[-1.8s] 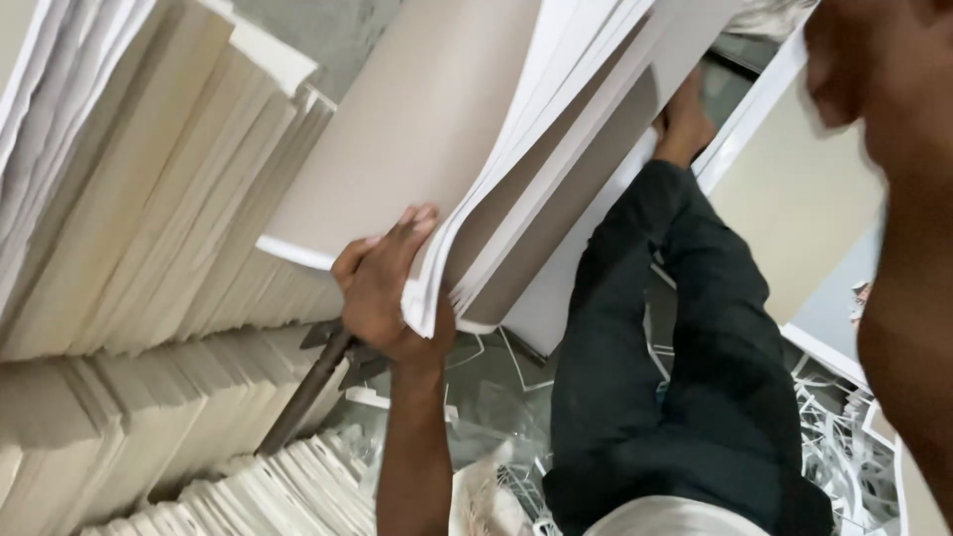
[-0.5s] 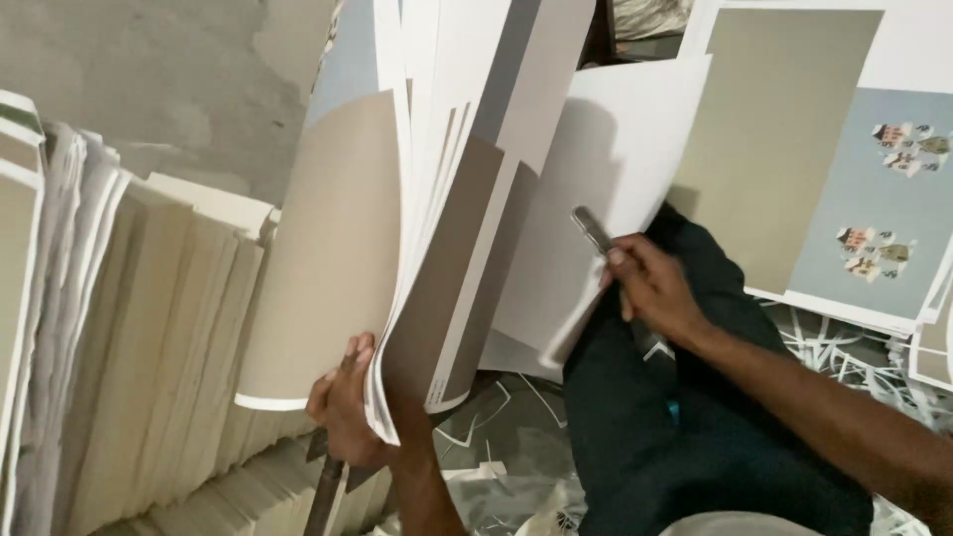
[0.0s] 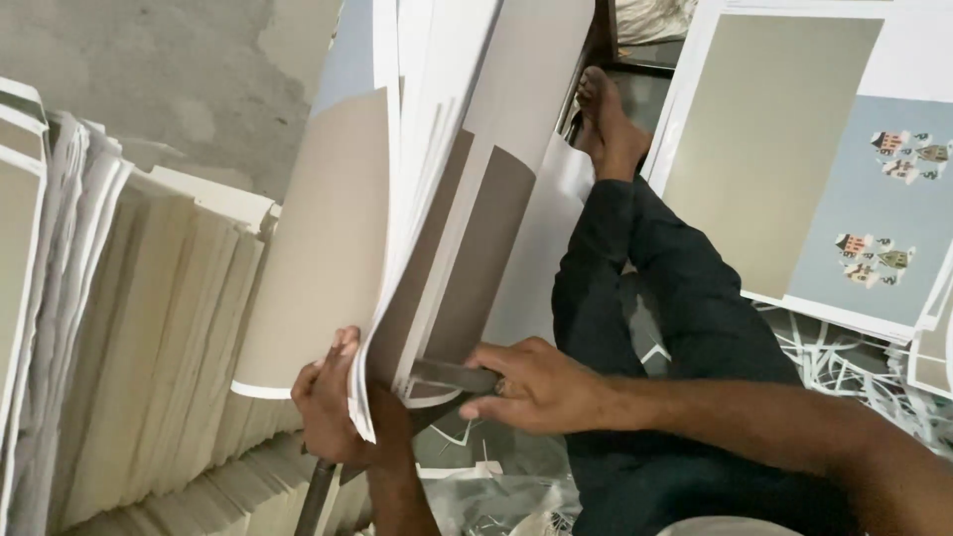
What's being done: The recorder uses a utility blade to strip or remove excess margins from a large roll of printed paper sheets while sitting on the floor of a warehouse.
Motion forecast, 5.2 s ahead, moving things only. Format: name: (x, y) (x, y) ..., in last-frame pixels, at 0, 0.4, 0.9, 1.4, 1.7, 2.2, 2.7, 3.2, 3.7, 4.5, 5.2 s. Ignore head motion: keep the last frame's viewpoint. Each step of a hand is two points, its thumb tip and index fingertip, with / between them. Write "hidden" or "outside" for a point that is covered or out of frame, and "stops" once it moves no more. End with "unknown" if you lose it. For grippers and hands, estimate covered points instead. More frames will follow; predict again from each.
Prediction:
flat metal knife with wooden handle: (462, 378) (479, 358) (621, 273) (467, 243) (581, 18) (406, 288) (786, 367) (561, 25) (434, 331) (681, 317) (564, 45)
large roll of printed paper: (476, 223) (416, 231) (459, 234) (459, 234) (459, 234) (459, 234) (420, 170) (451, 216) (451, 216) (413, 209) (453, 198)
bundle of printed paper sheets: (343, 194) (308, 224) (342, 195) (333, 195) (335, 193) (332, 181) (288, 164) (331, 191) (327, 200) (270, 203) (348, 198)
left hand: (358, 357)/(347, 348) (289, 336)/(296, 328) (378, 348)/(369, 333) (343, 351)/(337, 339) (352, 351)/(348, 336) (331, 346)/(318, 321) (238, 334)/(233, 311) (337, 349)/(333, 338) (337, 343)/(330, 335) (232, 309)/(241, 305) (361, 361)/(359, 355)
right hand: (474, 357)/(476, 346) (547, 310)/(528, 308) (611, 310)/(617, 275) (495, 179)/(503, 179) outside/(564, 24) (456, 285)/(433, 255) (735, 364)/(745, 352) (558, 9)/(546, 49) (485, 307)/(469, 293) (668, 354)/(664, 326) (573, 29)/(560, 66)

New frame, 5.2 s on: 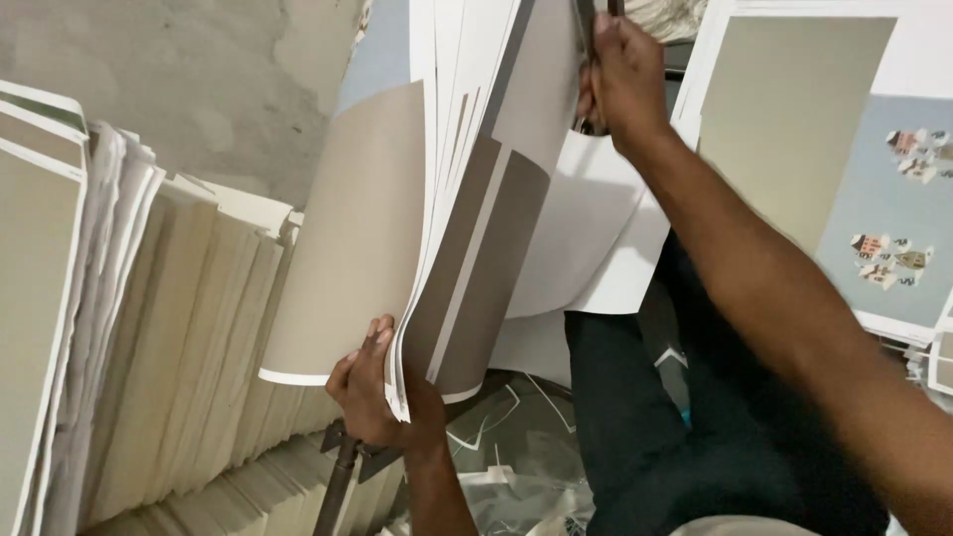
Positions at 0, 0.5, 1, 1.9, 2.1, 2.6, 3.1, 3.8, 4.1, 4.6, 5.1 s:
flat metal knife with wooden handle: (591, 33) (431, 289) (394, 275) (614, 237) (594, 64) (466, 280) (521, 181) (604, 30) (497, 323) (525, 330) (537, 340)
large roll of printed paper: (484, 216) (484, 216) (484, 216) (484, 216) (484, 216) (484, 216) (432, 226) (451, 269) (451, 269) hidden hidden
bundle of printed paper sheets: (380, 179) (381, 165) (346, 169) (348, 223) (360, 215) (369, 222) (247, 255) (365, 207) (380, 216) (396, 254) (398, 264)
left hand: (388, 339)/(386, 333) (390, 344)/(374, 321) (316, 302)/(323, 297) (384, 350)/(374, 324) (364, 348)/(364, 323) (395, 341)/(379, 323) (239, 293)/(254, 280) (382, 343)/(373, 333) (401, 344)/(394, 333) (437, 370)/(437, 343) (468, 384)/(467, 360)
right hand: (601, 17)/(587, 54) (482, 290)/(451, 261) (446, 287)/(417, 251) (612, 267)/(613, 262) (590, 20)/(580, 52) (484, 298)/(472, 267) (755, 339)/(742, 315) outside/(600, 35) (501, 368)/(503, 361) (449, 255)/(466, 252) (460, 296)/(464, 253)

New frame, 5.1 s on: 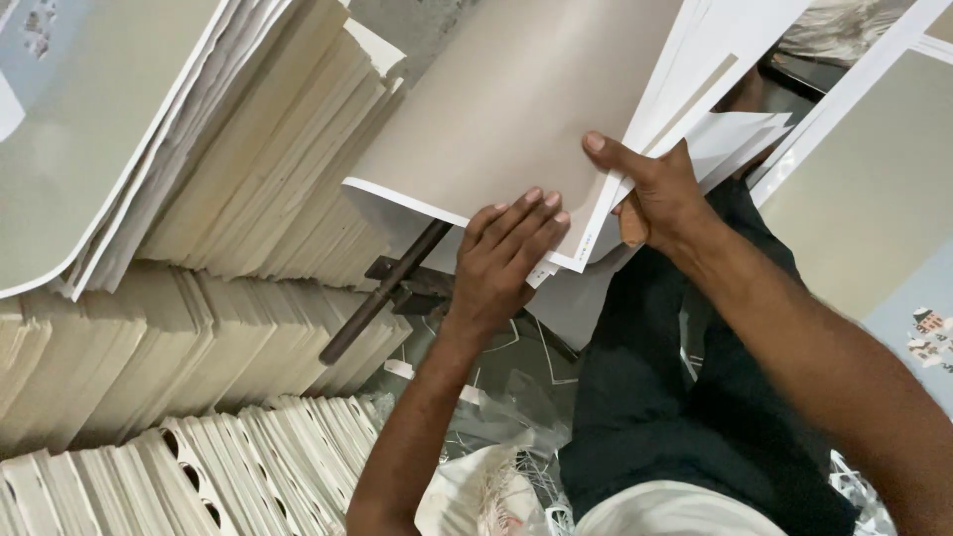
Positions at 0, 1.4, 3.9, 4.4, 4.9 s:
flat metal knife with wooden handle: (631, 220) (819, 435) hidden hidden (839, 348)
bundle of printed paper sheets: (536, 97) (795, 175) hidden outside outside
left hand: (542, 245)/(559, 214) (557, 212)/(544, 211) unknown
right hand: (587, 142)/(593, 118) (795, 366)/(777, 340) unknown

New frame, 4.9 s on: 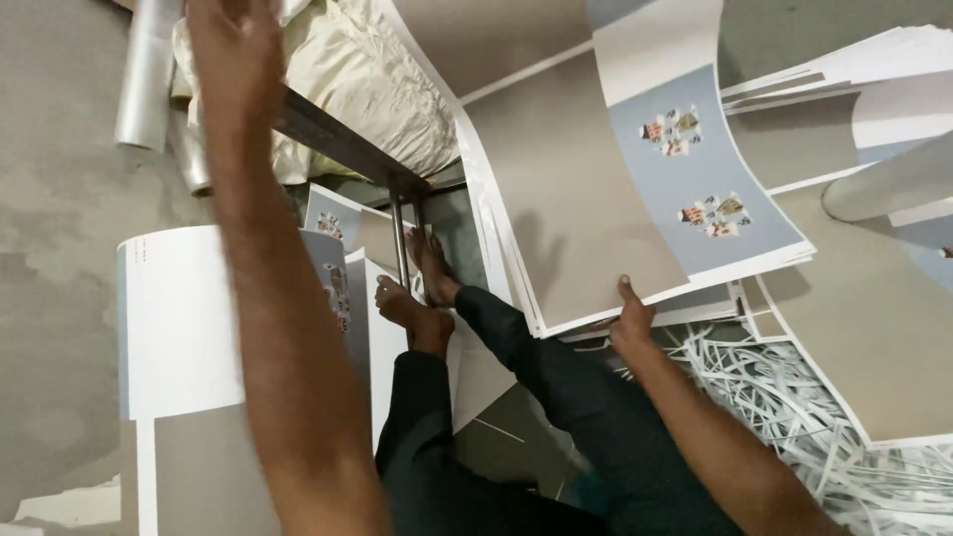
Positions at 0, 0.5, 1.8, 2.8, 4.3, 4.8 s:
flat metal knife with wooden handle: (602, 325) (562, 321) (527, 332) hidden (285, 289) (319, 303)
large roll of printed paper: (223, 409) (223, 409) (223, 409) (223, 409) (218, 290) (254, 328)
bundle of printed paper sheets: (588, 89) (604, 119) (571, 152) stops
right hand: (622, 279)/(625, 275) (572, 287)/(570, 287) (532, 303)/(524, 319) (601, 412)/(605, 413) (284, 320)/(273, 296) (307, 297)/(326, 303)

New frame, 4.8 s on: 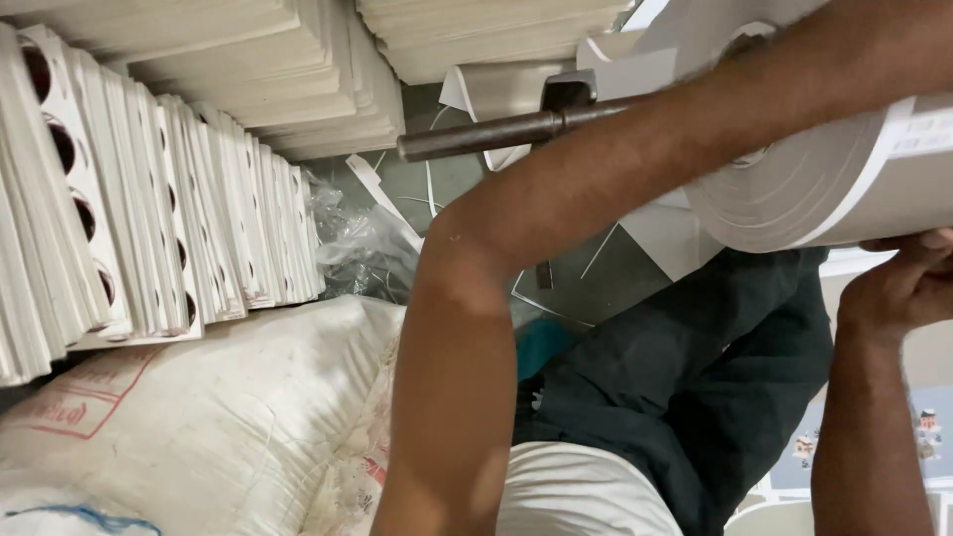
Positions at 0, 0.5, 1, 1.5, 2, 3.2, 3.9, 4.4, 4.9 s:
flat metal knife with wooden handle: (901, 241) outside outside (936, 310) (852, 280) (864, 239) outside outside (836, 467)
large roll of printed paper: (849, 156) (942, 141) outside outside outside outside outside outside outside
left hand: (600, 1)/outside outside outside (944, 203)/(939, 143) outside outside outside outside outside
right hand: (937, 241)/(880, 235) (879, 257)/outside outside outside (862, 315)/(872, 286) (892, 264)/(870, 222) outside outside (801, 448)/(824, 446)

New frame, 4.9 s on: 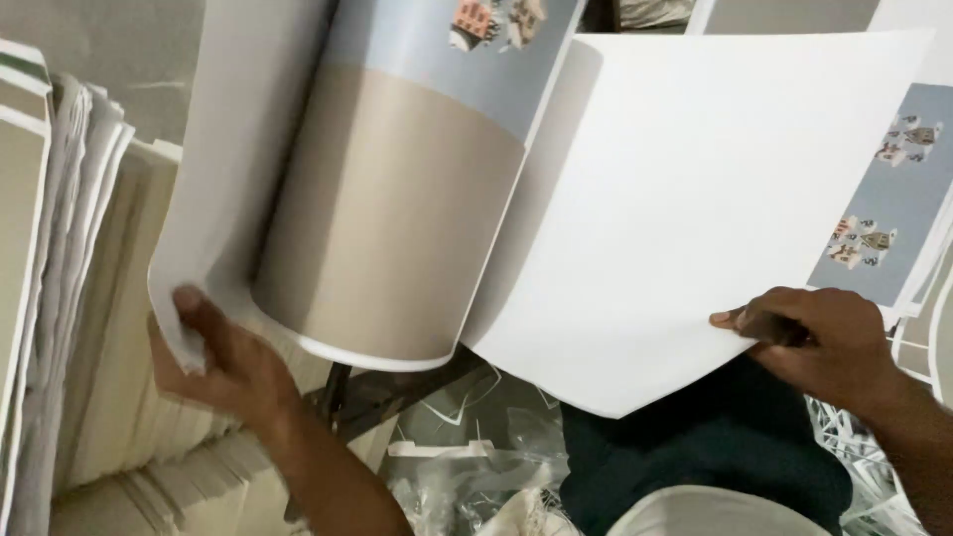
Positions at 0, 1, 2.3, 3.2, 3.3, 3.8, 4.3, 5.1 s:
flat metal knife with wooden handle: (771, 326) hidden hidden (672, 310) (635, 293) (544, 299) (446, 305) (561, 102)
large roll of printed paper: (424, 156) (452, 138) (452, 138) (458, 136) (463, 147) stops
thin bundle of printed paper sheets: (238, 149) (349, 132) (365, 139) (330, 153) (383, 157) (352, 139) (343, 157) (348, 153)
left hand: (184, 296)/(215, 315) (327, 290)/(324, 264) (353, 307)/(354, 282) (321, 320)/(315, 312) (387, 309)/(377, 297) (342, 299)/(335, 275) (325, 306)/(318, 287) (345, 308)/(346, 296)
right hand: (735, 344)/(745, 323) (516, 129)/(513, 103) (489, 293)/(474, 232) (670, 318)/(662, 296) (641, 303)/(633, 281) (573, 21)/(558, 24) (514, 272)/(491, 264) (582, 122)/(574, 144)

